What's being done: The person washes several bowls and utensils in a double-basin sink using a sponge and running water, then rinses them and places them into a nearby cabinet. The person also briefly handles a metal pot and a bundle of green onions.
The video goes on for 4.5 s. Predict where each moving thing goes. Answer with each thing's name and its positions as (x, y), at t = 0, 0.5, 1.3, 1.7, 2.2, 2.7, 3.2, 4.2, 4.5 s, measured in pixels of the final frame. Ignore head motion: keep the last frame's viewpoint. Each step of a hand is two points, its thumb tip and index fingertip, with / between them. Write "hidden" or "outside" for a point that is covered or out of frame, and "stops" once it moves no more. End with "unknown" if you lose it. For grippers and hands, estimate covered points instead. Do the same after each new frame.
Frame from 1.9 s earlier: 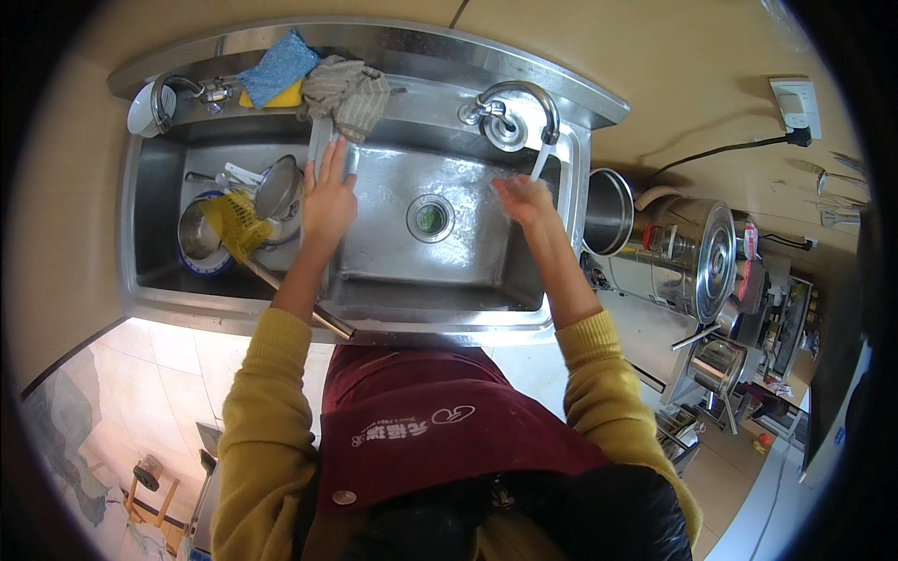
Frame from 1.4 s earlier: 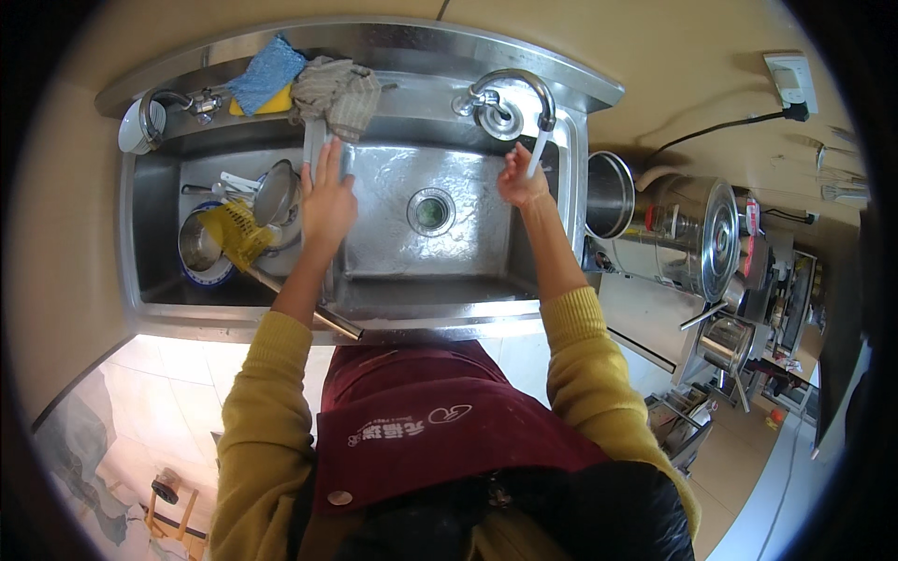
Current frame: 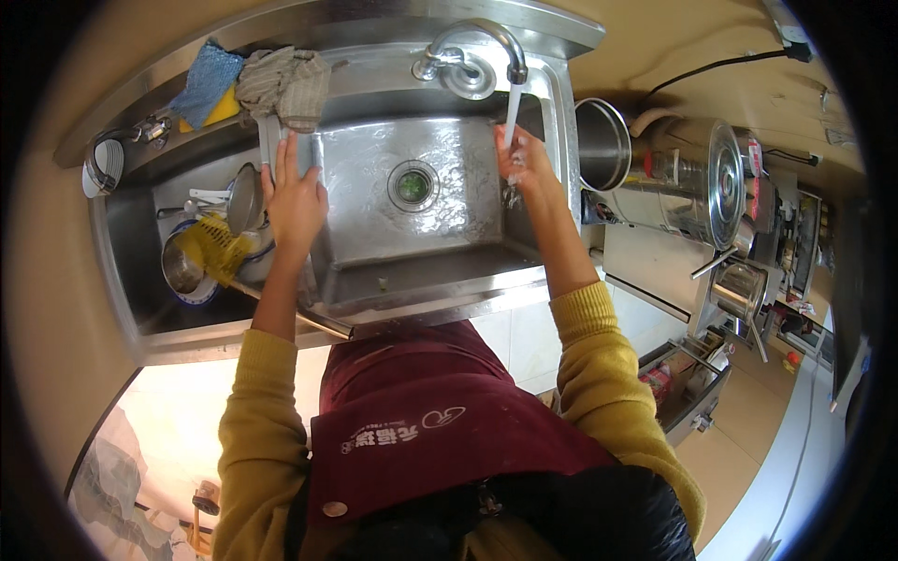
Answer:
open stainless steel pot: (600, 144) (600, 144) (600, 144) (600, 144) (600, 144) (586, 143) (657, 172) (468, 170) (458, 173)
chrome gooseneck faucet: (477, 31) (477, 31) (477, 31) (470, 36) (462, 43) (474, 50) stops
left hand: (315, 185)/(314, 172) (314, 185)/(313, 175) (354, 171)/(356, 152) (504, 129)/(506, 141) (493, 214)/(485, 211) (382, 250)/(375, 228) (386, 243)/(385, 214) (371, 203)/(344, 174) (410, 211)/(377, 166)
right hand: (513, 123)/(504, 125) (389, 292)/(388, 282) (508, 121)/(500, 114) (487, 91)/(481, 68) (469, 52)/(458, 41) (575, 188)/(576, 177) (671, 230)/(676, 224) (460, 248)/(467, 244) (456, 253)/(453, 247)

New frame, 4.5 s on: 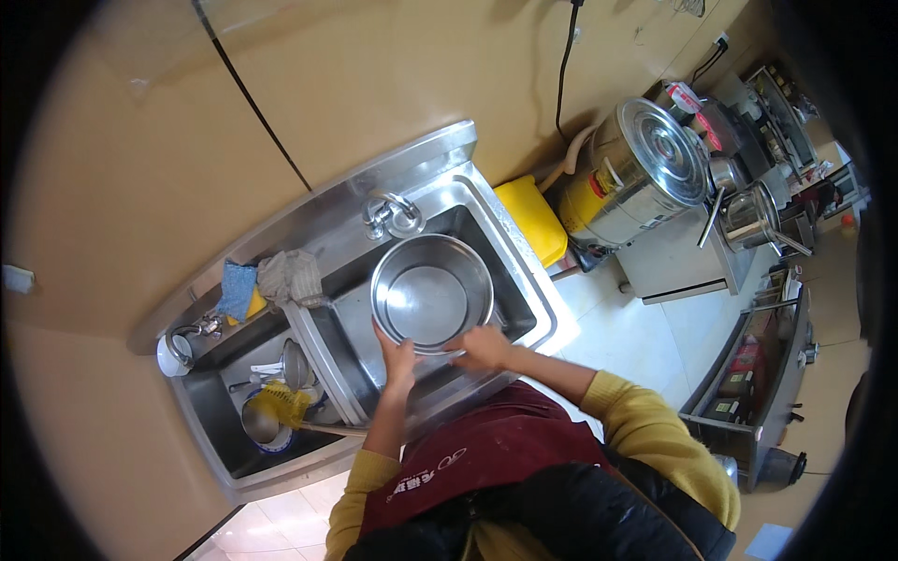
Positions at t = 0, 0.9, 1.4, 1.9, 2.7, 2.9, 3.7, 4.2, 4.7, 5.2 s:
open stainless steel pot: (431, 293) (428, 302) (418, 310) (402, 309) (420, 296) stops
chrome gooseneck faucet: (383, 212) (386, 213) (384, 213) (359, 211) stops
left hand: (411, 335)/(376, 313) (402, 346)/(372, 315) (392, 345)/(364, 319) (377, 345)/(347, 332) (515, 273)/(505, 252) (512, 272)/(505, 258) (507, 272)/(501, 268) (499, 274)/(496, 272) (502, 275)/(499, 268) (631, 386)/(668, 354)
right hand: (457, 351)/(455, 348) (415, 243)/(397, 239) (370, 235)/(375, 210) (504, 244)/(505, 223) (592, 257)/(584, 259) (597, 256)/(586, 258) (624, 241)/(619, 241) (621, 239)/(613, 243) (614, 244)/(607, 250) (585, 325)/(583, 329)

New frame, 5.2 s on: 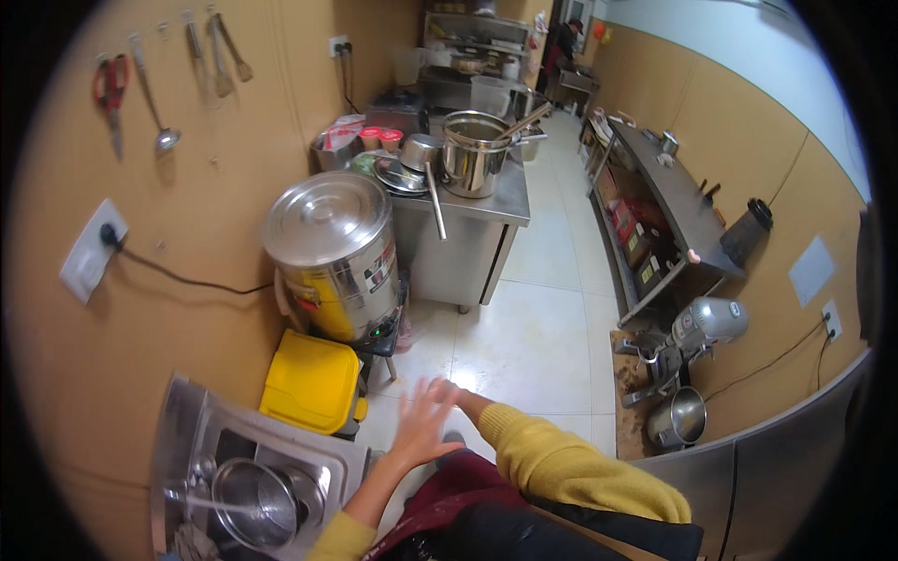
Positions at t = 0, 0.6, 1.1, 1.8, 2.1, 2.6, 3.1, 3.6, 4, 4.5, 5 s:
left hand: (455, 442)/(451, 391) (551, 474)/(562, 437) outside outside outside outside outside outside outside stops
right hand: (424, 396)/(429, 397) (345, 331)/(340, 328) (312, 559)/(310, 558) outside outside outside outside outside outside outside outside

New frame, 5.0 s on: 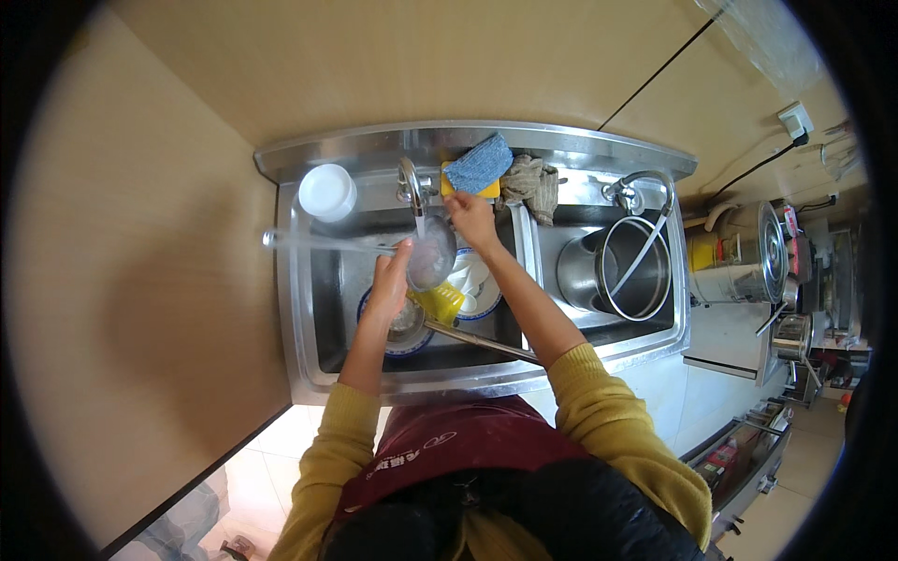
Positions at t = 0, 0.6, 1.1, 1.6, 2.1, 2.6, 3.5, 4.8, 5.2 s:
long-handled mesh strainer: (428, 254) (437, 270) (442, 259) (523, 315) (454, 265) (393, 255) (404, 281) (355, 287) (295, 273)
yellow slotted plastic scraper: (441, 302) (441, 302) (441, 302) (441, 302) (441, 302) (428, 292) (424, 257) (389, 268) (294, 244)
left hand: (409, 242)/(419, 239) (411, 240)/(430, 252) (414, 214)/(430, 232) (394, 200)/(412, 202) (422, 228)/(441, 235) (374, 241)/(377, 229) (408, 255)/(415, 258) (345, 265)/(361, 263) (281, 279)/(304, 264)
right hand: (446, 199)/(446, 198) (424, 195)/(419, 177) (446, 229)/(453, 241) (518, 274)/(538, 294) (463, 221)/(469, 242) (427, 274)/(423, 250) (444, 263)/(437, 269) (443, 159)/(439, 153) (340, 235)/(341, 212)

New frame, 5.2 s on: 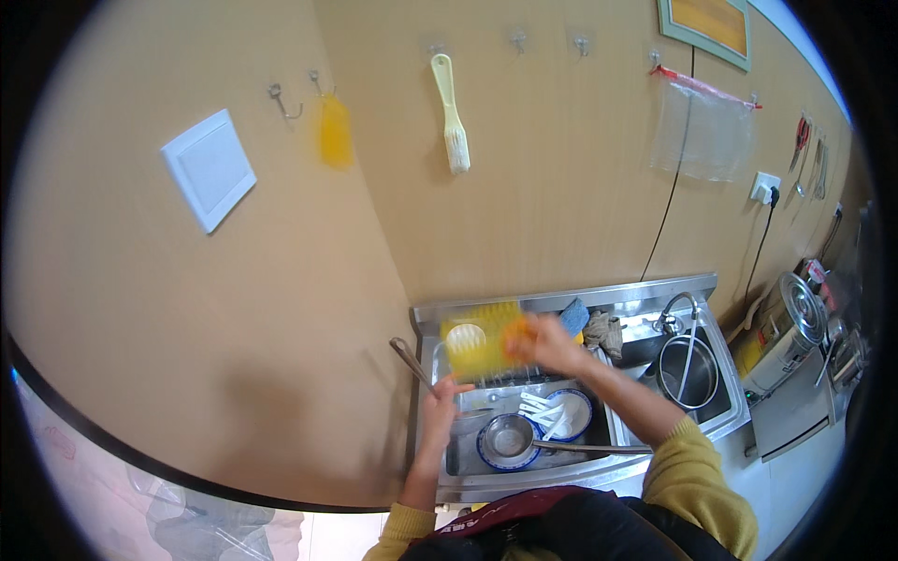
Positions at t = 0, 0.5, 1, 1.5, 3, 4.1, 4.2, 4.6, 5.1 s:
long-handled mesh strainer: (435, 397) (433, 405) (443, 398) (467, 192) (328, 235) stops
yellow slotted plastic scraper: (484, 339) (345, 122) (343, 134) (343, 134) hidden hidden hidden hidden hidden
bunch of white soup spoons: (542, 411) (542, 411) (542, 411) (542, 411) (534, 413) (515, 395) (510, 397) (516, 394) (509, 389)
left hand: (445, 382)/(458, 378) (431, 407)/(434, 403) (437, 386)/(440, 384) (428, 411)/(423, 388) (505, 429)/(507, 421) (486, 443)/(488, 437) (485, 445)/(485, 438) (479, 445)/(480, 439) (477, 437)/(473, 428)
right hand: (510, 336)/(508, 327) (365, 143)/(342, 122) (412, 394)/(416, 388) (378, 117)/(377, 115) (548, 431)/(544, 416) (504, 423)/(501, 393) (502, 422)/(497, 395) (510, 422)/(503, 398) (507, 407)/(503, 399)

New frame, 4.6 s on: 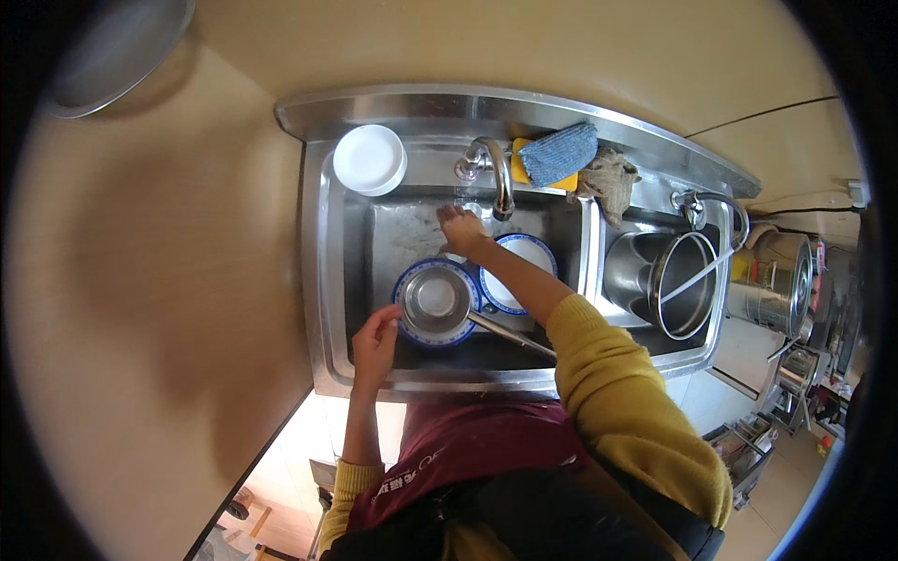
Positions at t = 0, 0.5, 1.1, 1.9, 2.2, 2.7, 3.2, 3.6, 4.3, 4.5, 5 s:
bunch of white soup spoons: (456, 222) (447, 217) (439, 273) (410, 251) (409, 254) (407, 287) (401, 308) (400, 332) (382, 348) stops
white bowl with blue patterned rim: (518, 272) (518, 272) (518, 272) (518, 272) (518, 272) (515, 275) (510, 268) (443, 218) (420, 240) (441, 234) (404, 237)
left hand: (393, 321)/(395, 308) (389, 309)/(386, 289) (446, 265)/(451, 260) (416, 244)/(412, 240) (416, 246)/(416, 234) (412, 279)/(403, 255) (409, 300)/(409, 287) (405, 322)/(407, 313) (395, 347)/(396, 332) stops
right hand: (446, 249)/(440, 214) (443, 231)/(439, 216) (455, 243)/(443, 229) (426, 267)/(422, 250) (440, 254)/(436, 244) (500, 259)/(498, 226) (537, 253)/(525, 237) (454, 218)/(429, 200) (446, 246)/(456, 246) (456, 222)/(464, 227) (425, 244)/(418, 217)

